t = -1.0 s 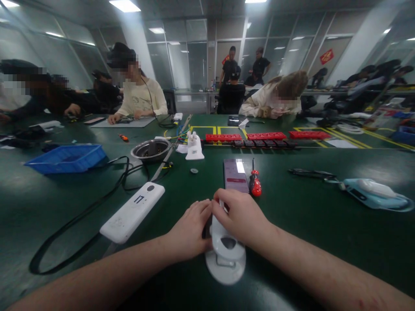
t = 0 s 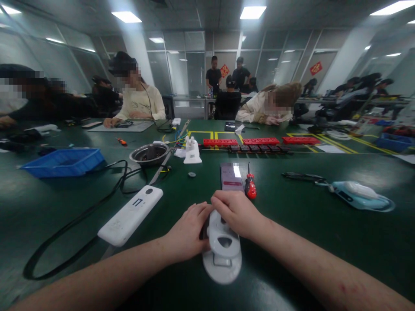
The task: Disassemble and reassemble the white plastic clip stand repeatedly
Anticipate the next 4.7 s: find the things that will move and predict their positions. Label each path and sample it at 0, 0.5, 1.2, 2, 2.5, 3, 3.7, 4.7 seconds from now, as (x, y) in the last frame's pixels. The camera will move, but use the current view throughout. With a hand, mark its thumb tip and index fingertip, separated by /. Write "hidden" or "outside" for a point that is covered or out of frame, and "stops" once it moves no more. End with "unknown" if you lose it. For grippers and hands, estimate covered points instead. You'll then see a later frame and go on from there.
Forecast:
white plastic clip base: (222, 249) (223, 249) (224, 240) (223, 243) (223, 246) (222, 247) (220, 241) (216, 239)
white forked hinge piece: (221, 215) (223, 218) hidden hidden hidden (224, 211) (209, 199) (209, 195)
round metal washer: hidden hidden hidden hidden hidden (249, 228) (256, 213) hidden
left hand: (217, 241)/(220, 212) (217, 241)/(220, 211) (216, 243)/(220, 208) (216, 242)/(220, 209) (215, 242)/(219, 208) (217, 243)/(222, 213) (212, 222)/(210, 227) (205, 219)/(202, 228)
right hand: (212, 199)/(219, 212) (214, 199)/(221, 211) (214, 198)/(222, 210) (214, 199)/(221, 209) (213, 198)/(214, 208) (257, 230)/(259, 225) (256, 218)/(259, 221) (223, 212)/(208, 188)

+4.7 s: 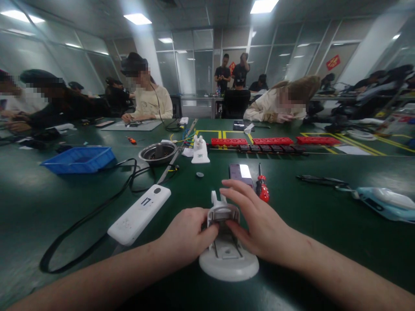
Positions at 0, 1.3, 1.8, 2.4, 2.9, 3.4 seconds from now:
small metal screw: hidden (236, 208) (230, 232) hidden hidden hidden
left hand: (215, 224)/(212, 233) (214, 223)/(213, 230) (214, 223)/(211, 230) (213, 223)/(211, 231) (213, 224)/(212, 233) (223, 234)/(228, 217)
right hand: (235, 218)/(220, 192) (240, 210)/(238, 209) (231, 230)/(232, 233) (225, 226)/(220, 231) (224, 224)/(220, 227) (224, 224)/(217, 186)

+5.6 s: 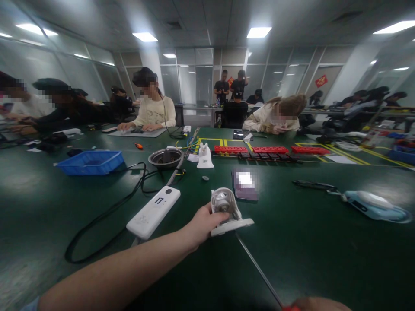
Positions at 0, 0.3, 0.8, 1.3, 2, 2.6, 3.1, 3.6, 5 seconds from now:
white plastic clip base: (228, 213) (231, 220) (233, 223) (227, 210) (228, 213) (226, 213) (225, 213) (226, 213) hidden
white forked hinge piece: hidden (217, 194) (218, 195) (208, 196) (206, 203) (204, 205) (203, 205) (203, 204) (213, 198)
red and black screwdriver: hidden hidden hidden hidden (314, 246) (311, 239) (309, 233) (312, 233) hidden

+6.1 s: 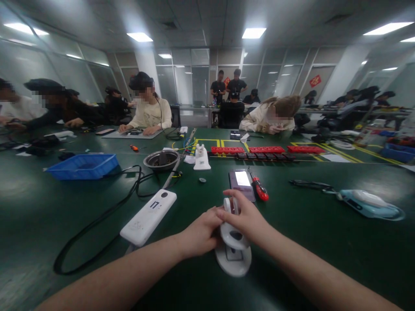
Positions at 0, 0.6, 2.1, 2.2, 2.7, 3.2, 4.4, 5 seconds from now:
white plastic clip base: (233, 246) (234, 243) (331, 249) (331, 246) (331, 246) (331, 246) (325, 246) (291, 293)
white forked hinge piece: (230, 207) (269, 217) (263, 221) stops
left hand: (225, 238)/(238, 221) (228, 246)/(238, 214) (224, 218)/(223, 199) (224, 218)/(223, 199) (226, 219)/(225, 203) (223, 219)/(224, 199) (227, 235)/(223, 208) (215, 207)/(206, 185)
right hand: (224, 208)/(226, 195) (251, 201)/(257, 199) (358, 249)/(327, 225) (367, 257)/(346, 229) (333, 251)/(331, 249) (249, 252)/(257, 266) (337, 231)/(319, 218) (298, 310)/(278, 254)

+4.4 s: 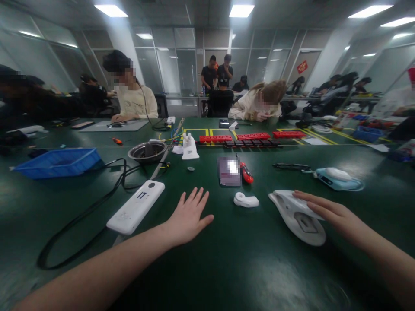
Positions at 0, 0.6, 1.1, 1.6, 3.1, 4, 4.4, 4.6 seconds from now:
white plastic clip base: (298, 216) (267, 256) (227, 234) (241, 227) (225, 224) (226, 231) (224, 226) (225, 231)
white forked hinge piece: (246, 200) (246, 200) (246, 200) (254, 196) (265, 182) (222, 196) (224, 198) (222, 203)
left hand: (213, 216)/(210, 193) (201, 192)/(193, 173) (219, 241)/(216, 202) (234, 224)/(233, 187) (221, 223)/(216, 195) (218, 224)/(219, 198) (211, 232)/(208, 182) (200, 202)/(193, 178)
right hand: (308, 202)/(295, 193) (271, 268)/(258, 226) (247, 206)/(237, 197) (259, 198)/(243, 193) (256, 176)/(257, 174) (214, 200)/(215, 190) (231, 173)/(220, 162) (215, 193)/(210, 193)

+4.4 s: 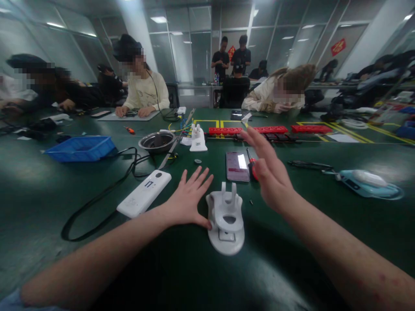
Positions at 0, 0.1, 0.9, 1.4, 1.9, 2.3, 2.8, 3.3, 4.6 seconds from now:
white plastic clip base: (226, 224) (227, 229) (228, 229) (227, 225) (227, 225) (229, 224) (228, 208) (228, 214) (229, 215)
white forked hinge piece: (228, 195) (226, 200) (228, 199) (229, 198) (229, 198) (229, 191) (222, 177) stops
round metal washer: (187, 189) (187, 189) (192, 184) (238, 172) (258, 165) (267, 162) (232, 195) hidden hidden
small metal screw: (251, 202) (251, 202) (251, 202) (251, 202) (251, 202) hidden hidden hidden (225, 188)
left hand: (212, 228)/(213, 177) (203, 197)/(198, 173) (197, 188)/(194, 185) (243, 171)/(238, 179) (222, 186)/(220, 182) (230, 218)/(233, 201) (226, 201)/(221, 200) (219, 199)/(216, 206) (219, 198)/(217, 205)
right hand: (236, 171)/(225, 158) (218, 190)/(214, 190) (221, 193)/(218, 196) (248, 189)/(241, 163) (248, 168)/(237, 166) (267, 151)/(252, 157) (238, 189)/(232, 191) (233, 193)/(222, 177) (231, 190)/(230, 192)

